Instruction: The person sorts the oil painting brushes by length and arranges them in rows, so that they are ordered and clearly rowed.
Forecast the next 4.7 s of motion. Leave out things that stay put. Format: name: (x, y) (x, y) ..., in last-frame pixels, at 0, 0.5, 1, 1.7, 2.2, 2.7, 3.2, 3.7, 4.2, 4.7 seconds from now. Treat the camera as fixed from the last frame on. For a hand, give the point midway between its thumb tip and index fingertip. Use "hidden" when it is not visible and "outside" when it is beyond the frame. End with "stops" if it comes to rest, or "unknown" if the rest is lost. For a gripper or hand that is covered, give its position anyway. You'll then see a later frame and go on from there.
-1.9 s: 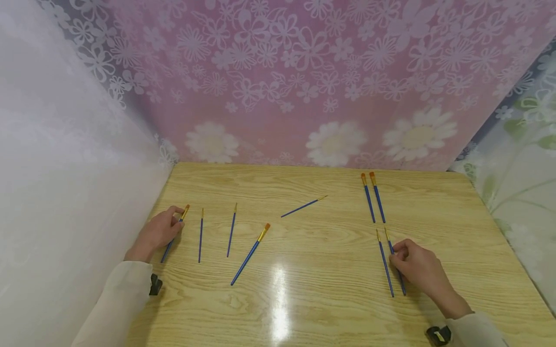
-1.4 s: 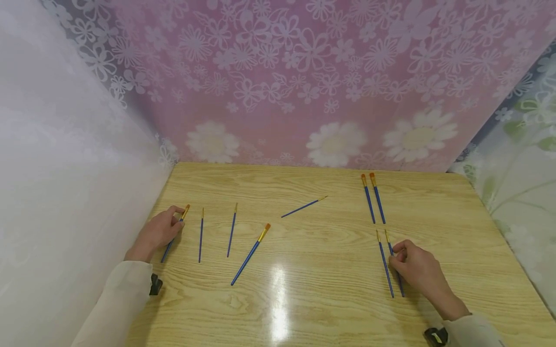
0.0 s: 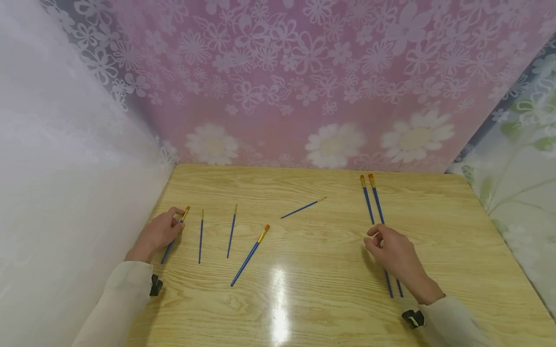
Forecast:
wide flat blue paintbrush: (250, 255) (250, 255) (250, 255) (250, 255) (250, 255) (250, 255) (250, 255) (253, 258) (265, 261) (276, 254)
right hand: (371, 237) (345, 233) (321, 233) (294, 236) (280, 236) (264, 246) (259, 253) (260, 256) (268, 257) (280, 254)

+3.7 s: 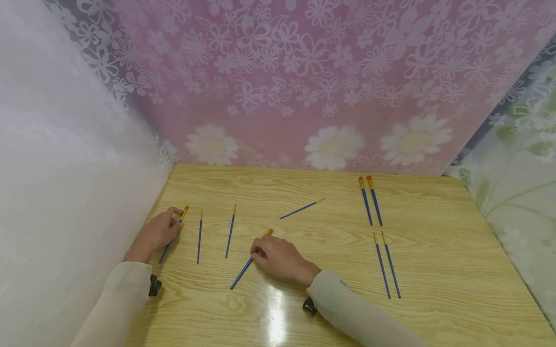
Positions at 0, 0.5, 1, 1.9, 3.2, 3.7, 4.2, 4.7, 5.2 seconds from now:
wide flat blue paintbrush: (252, 258) (263, 261) (275, 255) (293, 244) (370, 204) (381, 204) (386, 201) stops
right hand: (259, 256) (267, 258) (279, 255) (298, 245) (374, 204) (383, 201) (389, 196) stops

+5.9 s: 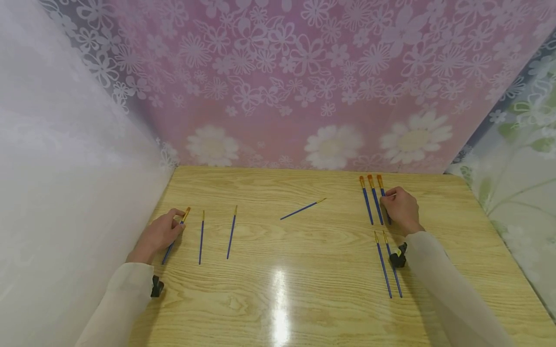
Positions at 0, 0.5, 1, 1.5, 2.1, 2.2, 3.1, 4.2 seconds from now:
thin blue paintbrush: (303, 208) (303, 208) (303, 208) (303, 208) (303, 208) (303, 208) (303, 209) (312, 219)
right hand: (389, 196) (390, 194) (370, 193) (351, 197) (329, 202) (325, 204) (305, 210) (318, 218)

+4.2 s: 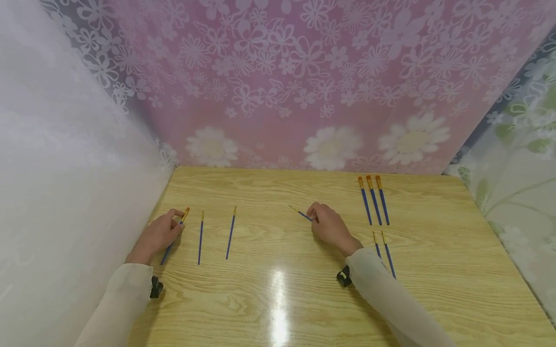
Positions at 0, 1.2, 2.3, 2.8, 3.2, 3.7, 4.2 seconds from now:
thin blue paintbrush: (311, 219) (320, 219) (385, 239) (400, 253) (402, 260) stops
right hand: (317, 217) (322, 215) (384, 229) (398, 241) (403, 249) (404, 254) (405, 253)

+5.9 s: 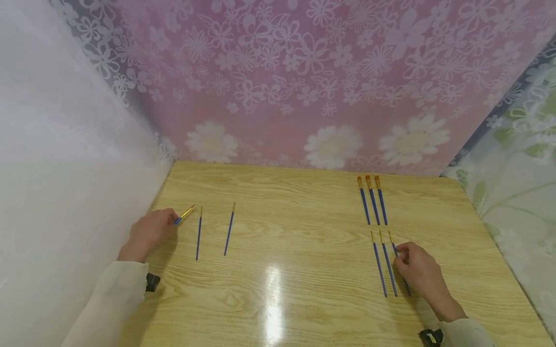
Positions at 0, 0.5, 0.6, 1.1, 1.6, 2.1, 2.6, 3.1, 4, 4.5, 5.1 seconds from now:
medium flat blue paintbrush: (169, 227) (198, 218) (206, 217) (247, 210) (280, 205) (305, 200) (322, 197) (339, 198) (352, 200) stops
left hand: (182, 223) (212, 213) (220, 211) (258, 206) (288, 199) (313, 189) (331, 190) (349, 196) (361, 202) (363, 208) (365, 213)

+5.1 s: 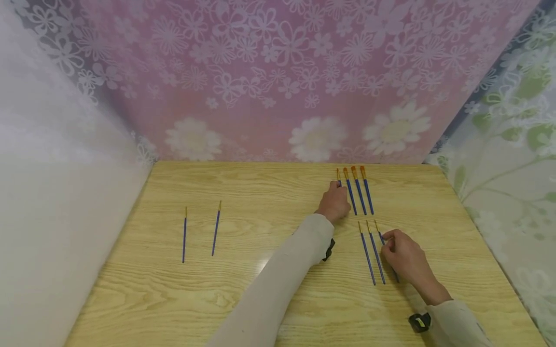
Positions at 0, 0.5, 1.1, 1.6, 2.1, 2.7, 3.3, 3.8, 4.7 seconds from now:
left hand: (352, 205) (352, 197) (339, 194) (315, 198) (282, 201) (244, 208) (223, 220) (229, 221) (227, 224)

